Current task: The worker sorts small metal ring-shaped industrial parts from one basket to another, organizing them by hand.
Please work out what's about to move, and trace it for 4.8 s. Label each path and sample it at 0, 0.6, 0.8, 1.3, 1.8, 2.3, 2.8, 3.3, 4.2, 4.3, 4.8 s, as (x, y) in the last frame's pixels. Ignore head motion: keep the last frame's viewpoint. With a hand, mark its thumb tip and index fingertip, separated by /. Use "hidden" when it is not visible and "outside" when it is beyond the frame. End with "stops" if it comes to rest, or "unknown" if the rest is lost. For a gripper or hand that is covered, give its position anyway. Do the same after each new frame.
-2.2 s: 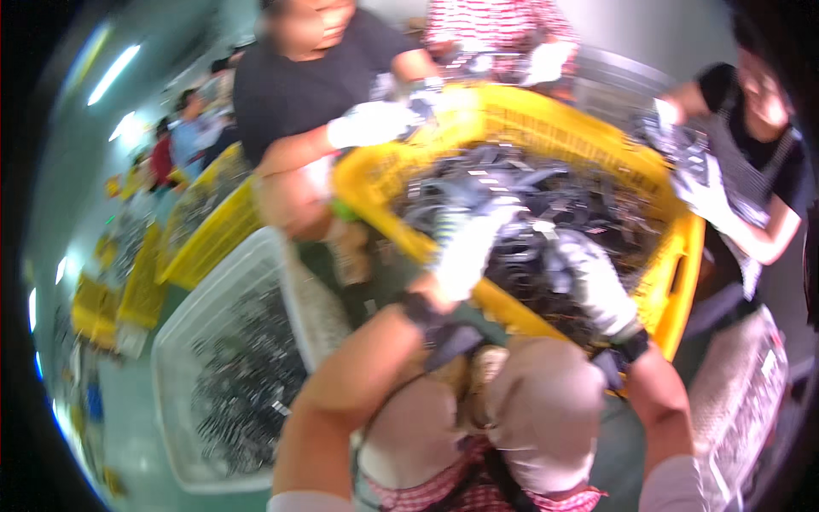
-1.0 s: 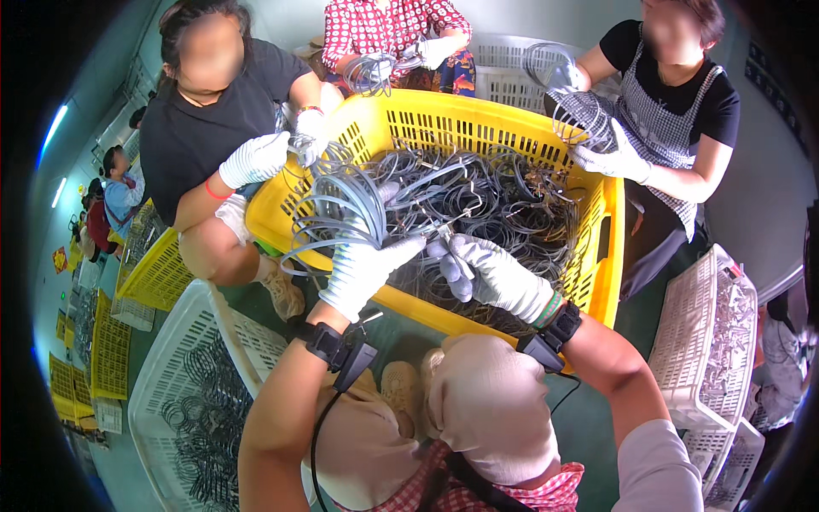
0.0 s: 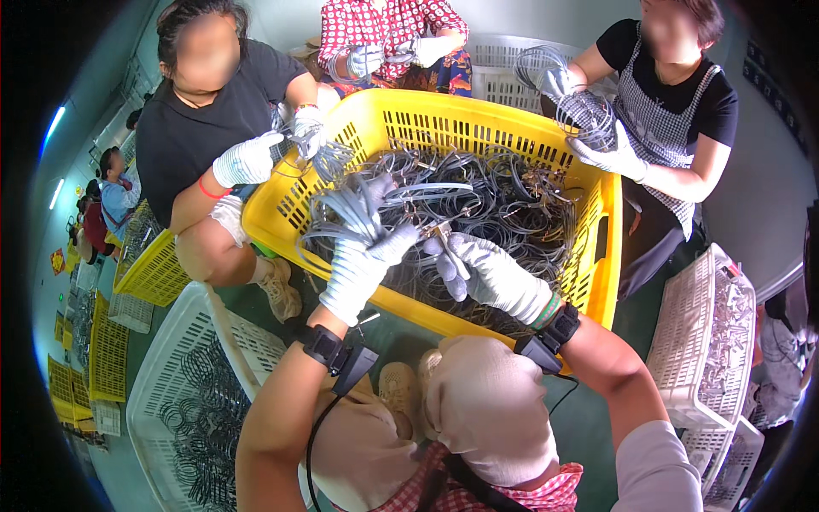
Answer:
bundle of grey metal rings: (343, 215) (351, 218) (326, 217) (347, 221) (344, 217) (348, 212) (434, 211) (397, 213) (344, 217) (334, 215) (331, 209)
metal hanger rack with wavy prongs: (438, 228) (439, 231) (453, 218) (457, 222) (463, 224) (486, 211) (493, 197) (476, 191) (459, 228) (459, 229) (463, 223)
left hand: (409, 226)/(385, 182) (421, 228)/(414, 214) (377, 204)/(379, 197) (417, 234)/(397, 198) (405, 222)/(397, 215) (340, 199)/(354, 196) (402, 184)/(439, 182) (376, 212)/(392, 220) (358, 202)/(366, 195) (353, 204)/(360, 196) (359, 204)/(365, 195)
right hand: (460, 239)/(435, 251) (452, 253)/(433, 253) (460, 236)/(435, 242) (473, 236)/(439, 247) (459, 242)/(446, 256) (465, 238)/(449, 251) (468, 203)/(467, 205) (453, 205)/(447, 209) (462, 246)/(460, 231) (458, 249)/(456, 230) (470, 242)/(465, 220)

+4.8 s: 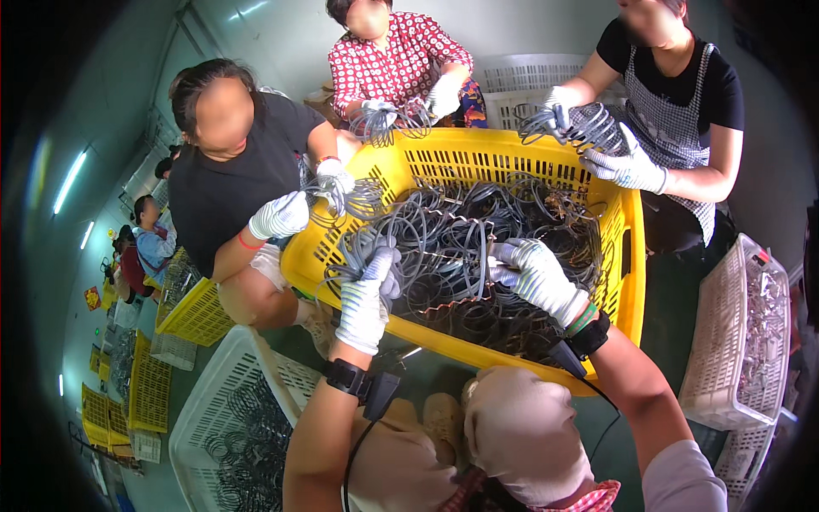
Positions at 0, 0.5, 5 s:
bundle of grey metal rings: (361, 259) (379, 263) (412, 277)
left hand: (386, 252)/(390, 242) (380, 255)/(384, 248) (482, 280)/(480, 263)

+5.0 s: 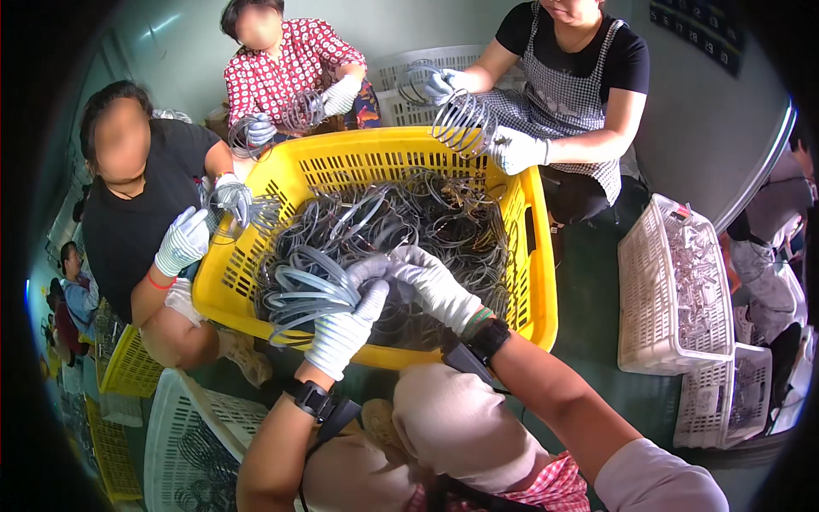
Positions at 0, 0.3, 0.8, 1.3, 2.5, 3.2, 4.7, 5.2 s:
bundle of grey metal rings: (310, 289) (280, 287) (271, 289) (294, 281) (253, 281) (268, 281) (298, 264) (278, 286)
metal hanger rack with wavy prongs: (386, 256) (389, 255) (383, 260) (378, 267) (371, 293) (387, 268) (394, 253) (382, 268)
left hand: (380, 281)/(375, 264) (343, 256)/(331, 243) (334, 261)/(302, 226) (373, 286)/(337, 231) (286, 244)/(286, 254) (305, 250)/(308, 246) (331, 245)/(341, 230) (307, 253)/(320, 264)
right hand: (393, 264)/(391, 262) (394, 261)/(391, 258) (399, 260)/(390, 270) (403, 256)/(385, 274) (381, 286)/(375, 306) (396, 271)/(381, 292) (409, 238)/(398, 264) (393, 264)/(385, 298)

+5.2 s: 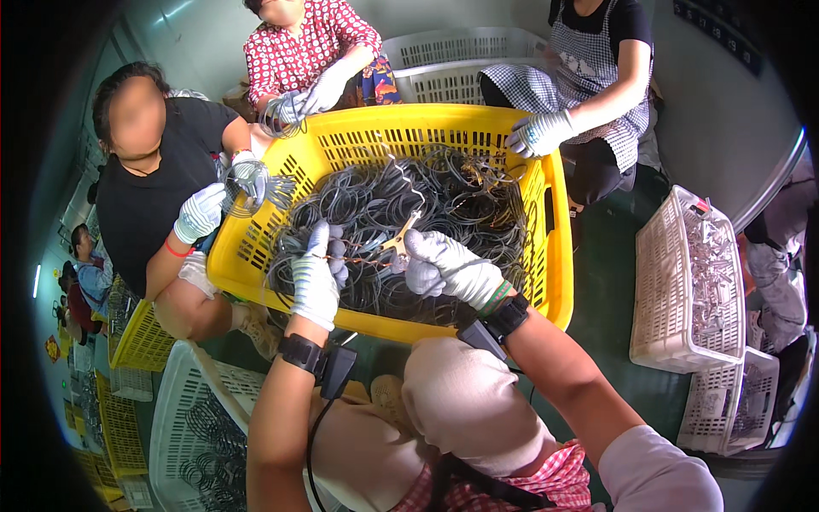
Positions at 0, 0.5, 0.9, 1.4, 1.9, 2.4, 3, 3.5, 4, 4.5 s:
bundle of grey metal rings: (292, 256) (289, 253) (279, 252) (277, 254) (327, 245) (364, 256) (367, 256) (359, 255) (302, 263) (299, 254)
metal hanger rack with wavy prongs: (398, 239) (395, 237) (408, 227) (404, 234) (404, 209) (438, 229) (439, 230) (434, 230) (425, 211) (421, 222)
left hand: (322, 224)/(335, 234) (323, 219)/(333, 229) (316, 214)/(330, 216) (324, 222)/(333, 226) (349, 233)/(361, 224) (411, 284)/(423, 286) (405, 271)/(419, 289) (402, 282)/(409, 282) (339, 246)/(336, 232) (319, 243)/(329, 235)
right hand: (409, 235)/(399, 269) (410, 232)/(398, 263) (422, 226)/(403, 257) (417, 230)/(398, 268) (426, 209)/(401, 225) (407, 238)/(394, 244) (406, 240)/(399, 248) (406, 243)/(401, 254) (424, 212)/(418, 222) (406, 236)/(400, 237)

